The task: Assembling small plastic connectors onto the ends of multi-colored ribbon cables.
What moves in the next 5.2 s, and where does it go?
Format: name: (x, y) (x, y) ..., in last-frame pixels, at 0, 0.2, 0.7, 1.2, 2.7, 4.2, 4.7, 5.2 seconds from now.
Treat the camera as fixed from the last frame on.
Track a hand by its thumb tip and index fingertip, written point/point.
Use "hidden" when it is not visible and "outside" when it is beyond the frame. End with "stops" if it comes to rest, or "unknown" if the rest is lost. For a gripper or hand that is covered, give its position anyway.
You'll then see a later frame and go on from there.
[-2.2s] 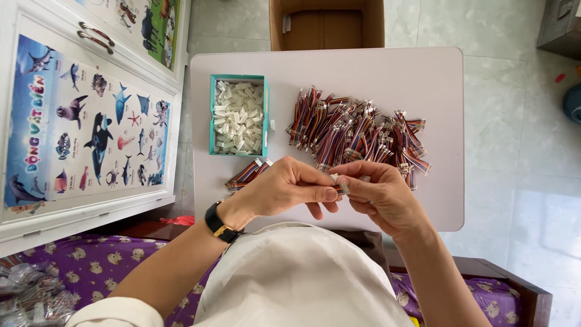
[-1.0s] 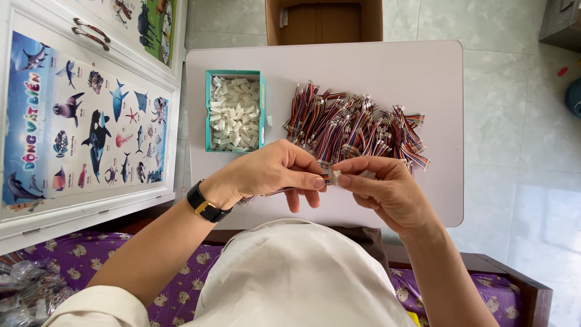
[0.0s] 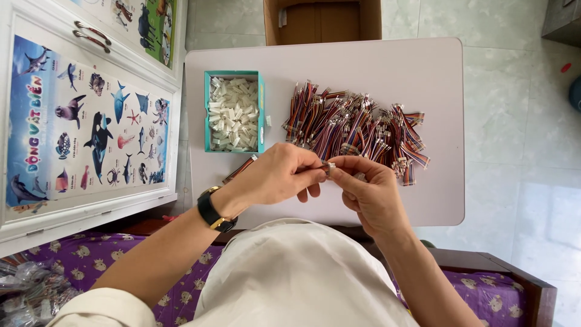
multi-colored ribbon cable: hidden hidden hidden hidden (318, 186) (293, 189) (290, 192) (288, 198)
small white plastic connector: hidden hidden hidden hidden hidden hidden (327, 169) (328, 182)
handful of white plastic connectors: (358, 176) (357, 176) hidden hidden hidden (349, 181) (351, 193) (360, 202)
left hand: (322, 178)/(320, 192) (322, 175)/(319, 191) (322, 181)/(315, 195) (320, 173)/(314, 189) (334, 161)/(344, 160) (316, 177)/(320, 183) (315, 178)/(319, 184) (312, 192)/(314, 197)
right hand: (333, 176)/(333, 166) (330, 173)/(331, 165) (330, 178)/(331, 169) (329, 171)/(329, 163) (350, 178)/(342, 172) (342, 165)/(330, 154) (334, 173)/(326, 162) (334, 188)/(327, 176)

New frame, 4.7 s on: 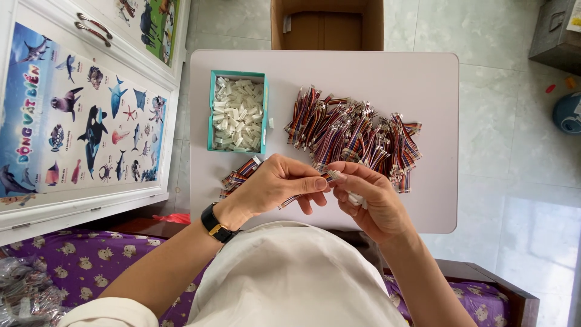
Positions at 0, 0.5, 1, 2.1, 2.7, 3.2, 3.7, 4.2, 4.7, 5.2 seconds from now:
multi-colored ribbon cable: (298, 194) (296, 201) (319, 197) (318, 187) (317, 183) (321, 170) (327, 172) (323, 174) (270, 180) hidden
small white plastic connector: (334, 174) (335, 188) (332, 197) (330, 189) (328, 187) (338, 174) (335, 173) (329, 175) (281, 175) (280, 176)
handful of white plastic connectors: (357, 199) (366, 208) (367, 213) hidden hidden (363, 209) (358, 207) (353, 208) (359, 215) (364, 221)
left hand: (324, 183)/(327, 189) (320, 196)/(321, 201) (319, 203)/(323, 207) (321, 192)/(323, 208) (317, 190)/(307, 206) (325, 178)/(322, 176) (324, 176)/(318, 178) (321, 179)/(316, 180) (268, 178)/(265, 172) (335, 193)/(332, 197)
right hand: (341, 178)/(333, 167) (341, 193)/(334, 181) (343, 197)/(332, 182) (331, 193)/(331, 184) (328, 191)/(329, 181) (336, 180)/(336, 172) (337, 177)/(335, 169) (332, 177)/(329, 171) (373, 188)/(377, 197) (372, 193)/(360, 202)

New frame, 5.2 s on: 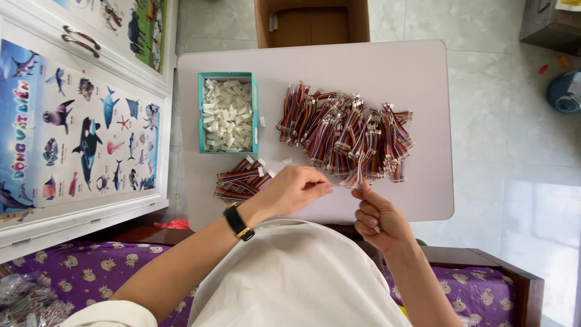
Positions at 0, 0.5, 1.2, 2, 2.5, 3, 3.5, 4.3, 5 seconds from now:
multi-colored ribbon cable: (358, 174) (345, 179) (322, 204) (305, 200) (301, 201) (297, 203) (298, 204) (317, 187) (305, 187)
handful of white plastic connectors: (358, 212) (364, 218) (364, 206) (363, 193) (358, 209) (373, 209) (371, 210) (359, 192) hidden
left hand: (327, 186)/(324, 191) (348, 179)/(349, 178) (341, 185)/(350, 188) (325, 187)/(333, 189) (324, 191)/(331, 192) (325, 200)/(329, 205) (325, 201)/(328, 205) (323, 190)/(324, 203) (320, 180)/(317, 196)
right hand: (365, 185)/(355, 195) (354, 187)/(347, 211) (350, 172)/(341, 165) (351, 179)/(340, 166) (337, 185)/(329, 181) (348, 194)/(338, 180) (344, 197)/(335, 181) (331, 191)/(332, 181) (329, 184)/(331, 175)

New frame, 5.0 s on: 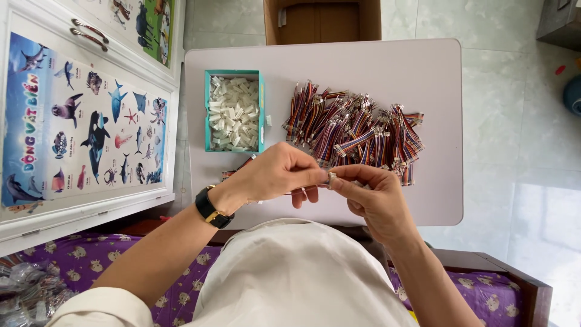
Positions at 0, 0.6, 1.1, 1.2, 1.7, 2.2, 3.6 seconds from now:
multi-colored ribbon cable: (307, 186) (323, 178) (320, 177) (322, 172) (327, 167) (326, 169) (303, 185)
small white plastic connector: (332, 179) (332, 177) (331, 178) (332, 172) (336, 167) (332, 170) (320, 183)
left hand: (322, 179)/(318, 195) (324, 183)/(311, 204) (322, 182)/(311, 199) (319, 175)/(312, 189) (319, 173)/(312, 174) (323, 174)/(317, 176) (309, 175)/(306, 178)
right hand: (331, 183)/(333, 174) (335, 183)/(334, 173) (330, 181)/(329, 173) (333, 177)/(331, 169) (338, 170)/(337, 164) (333, 174)/(334, 166) (330, 180)/(323, 179)

